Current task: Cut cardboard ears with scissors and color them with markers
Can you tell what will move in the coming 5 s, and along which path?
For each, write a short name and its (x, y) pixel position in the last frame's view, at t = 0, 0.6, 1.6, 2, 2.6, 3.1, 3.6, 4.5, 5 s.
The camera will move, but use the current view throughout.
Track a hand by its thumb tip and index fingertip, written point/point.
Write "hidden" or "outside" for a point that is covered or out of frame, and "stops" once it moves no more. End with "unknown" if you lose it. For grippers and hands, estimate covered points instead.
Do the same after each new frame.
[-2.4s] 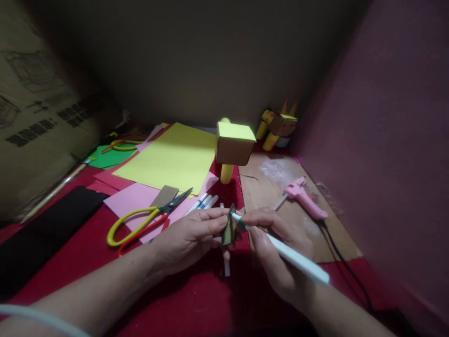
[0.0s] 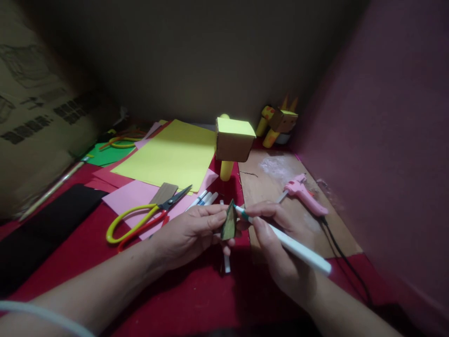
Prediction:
right hand: (256, 221)/(245, 217) (257, 222)/(248, 220) (257, 221)/(248, 221) (258, 221)/(249, 221) (257, 220)/(249, 223) (257, 220)/(249, 221) (256, 223)/(248, 224) (256, 222)/(248, 229) (256, 223)/(247, 228)

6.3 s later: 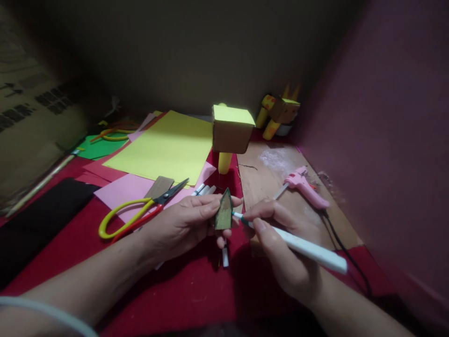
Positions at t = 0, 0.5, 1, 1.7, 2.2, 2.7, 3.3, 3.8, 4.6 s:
white marker with green tip: (289, 241) (289, 239) (291, 244) (285, 244) (278, 256) (276, 256) (281, 254) stops
right hand: (257, 219)/(246, 226) (255, 219)/(246, 226) (255, 223)/(249, 237) (251, 225)/(245, 246) (243, 239)/(231, 238) (240, 241)/(229, 240) (247, 234)/(236, 232) stops

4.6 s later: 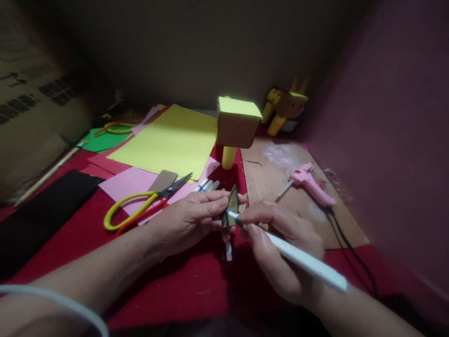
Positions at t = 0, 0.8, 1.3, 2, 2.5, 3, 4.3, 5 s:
green-edged cardboard ear: (232, 208) (231, 208) (231, 208) (230, 209) (230, 245) (233, 242) (204, 258) (204, 257)
white marker with green tip: (287, 249) (286, 254) (286, 256) (302, 256) (318, 249) (296, 237) (260, 265) (257, 273)
left hand: (230, 201)/(247, 199) (230, 202)/(245, 199) (231, 201)/(248, 200) (229, 200)/(246, 202) (212, 239)/(215, 245) (230, 256)/(229, 247) (203, 220)/(209, 212) (207, 228)/(216, 227)
right hand: (252, 228)/(239, 226) (249, 236)/(238, 237) (248, 238)/(236, 242) (260, 237)/(246, 243) (271, 225)/(259, 224) (266, 213)/(254, 210) (232, 251)/(217, 248) (225, 263)/(222, 255)

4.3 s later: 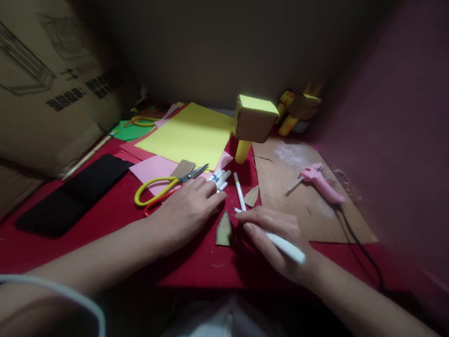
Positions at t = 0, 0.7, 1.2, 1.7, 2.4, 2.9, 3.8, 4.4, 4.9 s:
white marker with green tip: (274, 239) (270, 248) (268, 249) (260, 253) (261, 255) (261, 254) (261, 254) (270, 240) (268, 232)
left hand: (219, 203)/(224, 199) (223, 210)/(230, 212) (225, 222)/(225, 226) (226, 220)/(224, 227) (226, 220)/(224, 227) (226, 220)/(223, 227) (226, 219)/(224, 226) (226, 219)/(225, 226) (218, 204)/(221, 212)
right hand: (249, 226)/(235, 223) (241, 238)/(238, 233) (239, 242)/(239, 242) (233, 249)/(233, 251) (235, 250)/(236, 253) (235, 248)/(235, 251) (236, 249)/(234, 253) (240, 241)/(238, 241) (238, 227)/(237, 227)

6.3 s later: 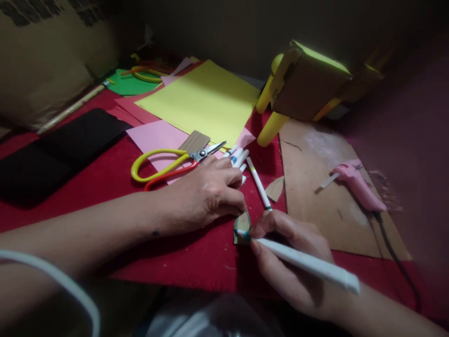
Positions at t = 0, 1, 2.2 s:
white marker with green tip: (297, 258) (302, 257) (301, 245)
left hand: (244, 207)/(240, 214) (245, 206)/(236, 214) (245, 200)/(248, 202)
right hand: (257, 241)/(257, 246) (261, 243)/(260, 247) (258, 223)/(263, 222)

